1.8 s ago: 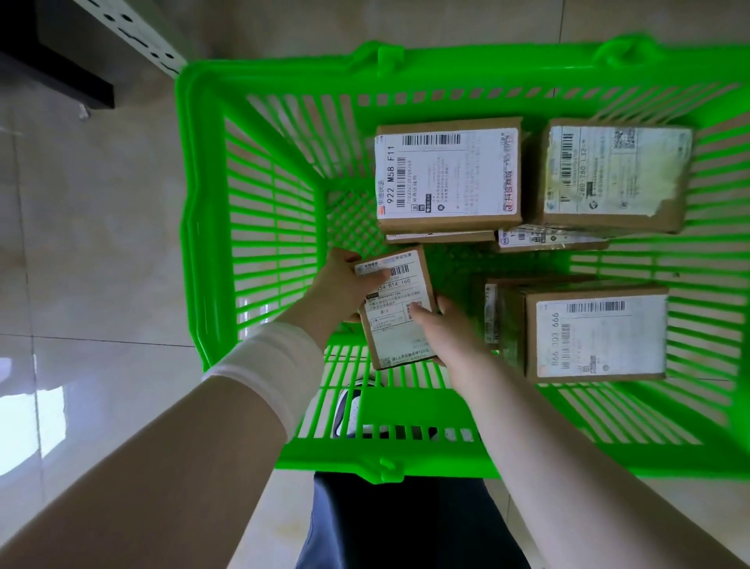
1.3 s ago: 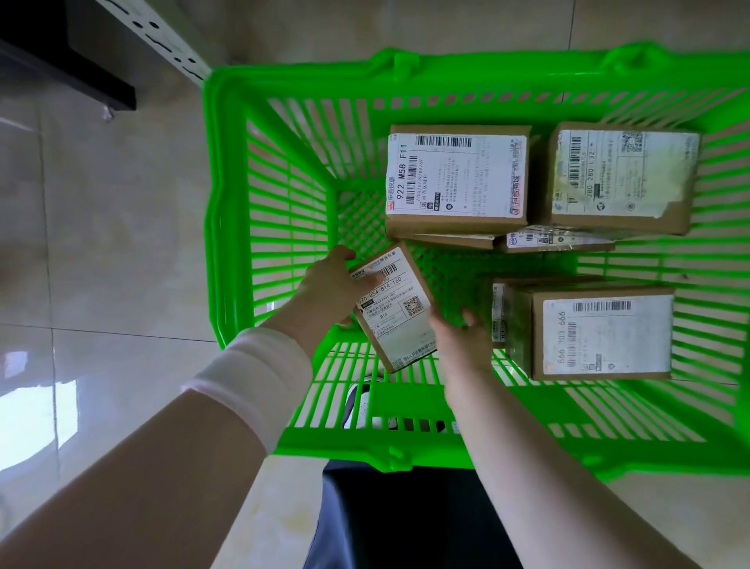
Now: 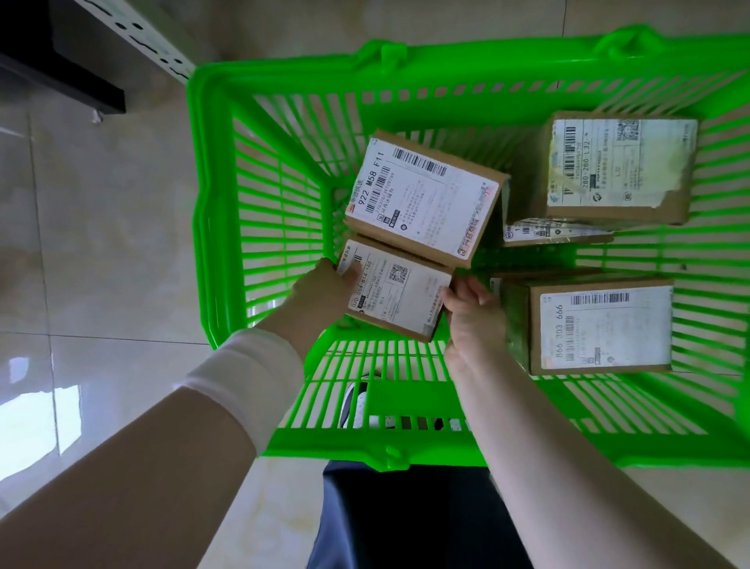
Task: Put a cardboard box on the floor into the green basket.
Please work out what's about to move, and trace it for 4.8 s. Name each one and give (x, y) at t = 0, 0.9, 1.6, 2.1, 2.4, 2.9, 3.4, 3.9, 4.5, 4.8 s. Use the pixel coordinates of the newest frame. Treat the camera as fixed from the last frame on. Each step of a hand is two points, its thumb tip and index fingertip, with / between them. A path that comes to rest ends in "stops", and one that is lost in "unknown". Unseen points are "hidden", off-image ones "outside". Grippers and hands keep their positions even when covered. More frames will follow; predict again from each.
small cardboard box with QR label: (394, 289) (427, 303) (426, 310) stops
left hand: (355, 262)/(335, 274) (393, 292)/(373, 292) (372, 250)/(380, 223) (595, 550)/(561, 491) outside unknown
right hand: (437, 289)/(462, 275) (456, 300)/(475, 267) (454, 275)/(474, 239) outside unknown

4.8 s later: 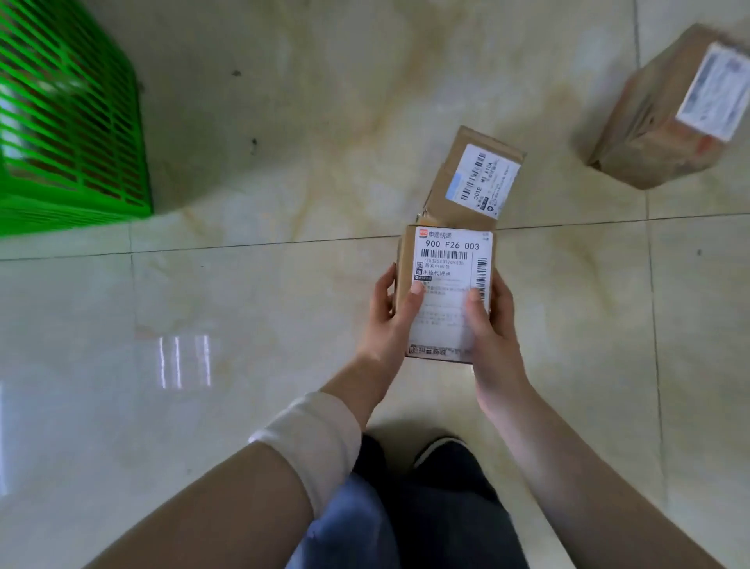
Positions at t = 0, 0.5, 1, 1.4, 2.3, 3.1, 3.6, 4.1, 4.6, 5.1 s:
cardboard box labeled 900 F26 003: (446, 292) hidden hidden hidden outside outside outside outside outside outside

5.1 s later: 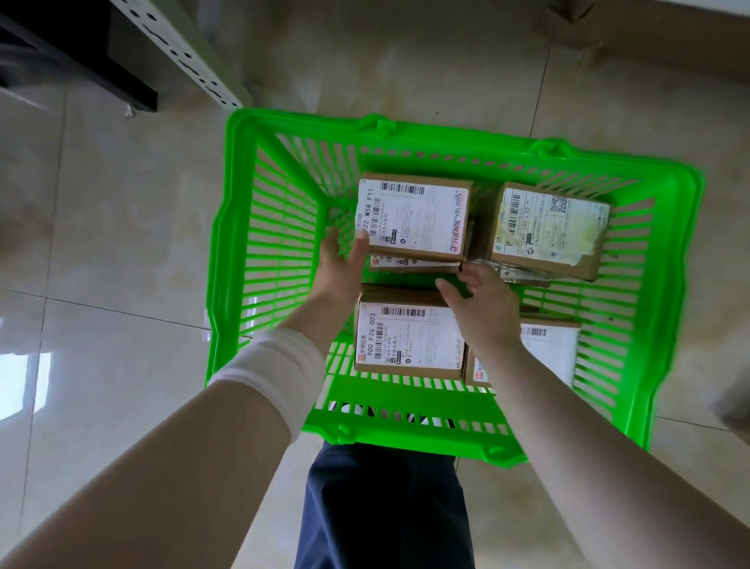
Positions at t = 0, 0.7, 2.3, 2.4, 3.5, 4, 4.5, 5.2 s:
cardboard box with red-striped tape labeled J6-S10: outside outside outside outside outside hidden hidden (364, 517)
left hand: (364, 230)/(336, 228) (599, 380)/(553, 371) unknown
right hand: (439, 276)/(461, 261) outside unknown

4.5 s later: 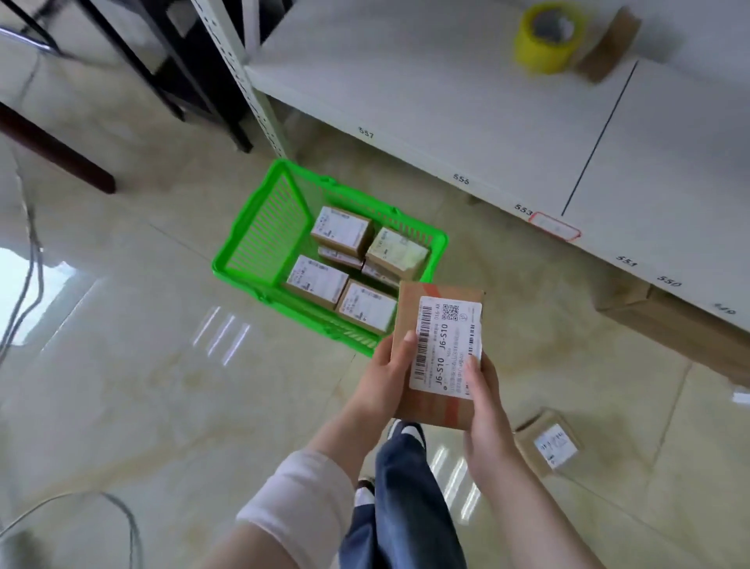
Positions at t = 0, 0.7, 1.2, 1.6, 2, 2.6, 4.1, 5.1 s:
cardboard box with red-striped tape labeled J6-S10: (438, 354) (268, 222) (274, 196) (277, 203) (281, 211) (297, 242) stops
left hand: (419, 329)/(420, 333) (236, 195)/(246, 205) (260, 204)/(239, 183) (270, 223)/(251, 178) (276, 226)/(252, 190) (276, 232)/(272, 228) (274, 224)/(276, 225) (483, 393)/(481, 394)
right hand: (463, 357)/(455, 338) (268, 216)/(269, 207) (266, 186)/(284, 182) (266, 195)/(288, 196) (274, 209)/(276, 205) (294, 237)/(298, 242) (297, 234)/(311, 243) (522, 448)/(516, 437)

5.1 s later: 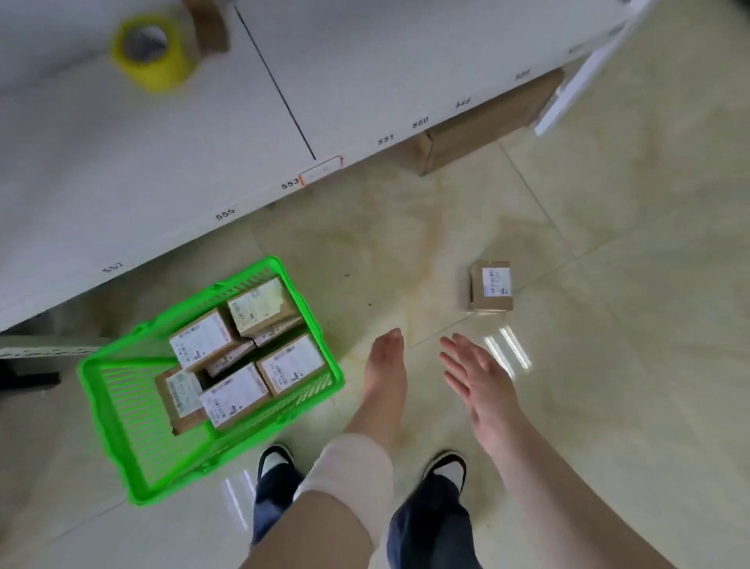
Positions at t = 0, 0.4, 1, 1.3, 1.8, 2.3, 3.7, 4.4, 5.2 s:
cardboard box with orange tape and blue-white label: (491, 286) (491, 286) (491, 286) (491, 286) (493, 287) (506, 266) (166, 407) (158, 388) (165, 393)
left hand: (400, 336)/(404, 334) (495, 293)/(492, 295) (507, 270)/(497, 277) (496, 284)/(480, 288) (476, 281)/(471, 276) (487, 262)/(483, 261) (125, 425)/(123, 416) (131, 399)/(130, 393) (159, 421)/(151, 417)
right hand: (455, 339)/(448, 334) (547, 282)/(534, 287) (590, 260)/(579, 265) (545, 277)/(540, 283) (507, 277)/(497, 291) (530, 247)/(510, 258) (169, 382)/(193, 372) (146, 378)/(167, 355) (171, 399)/(182, 383)

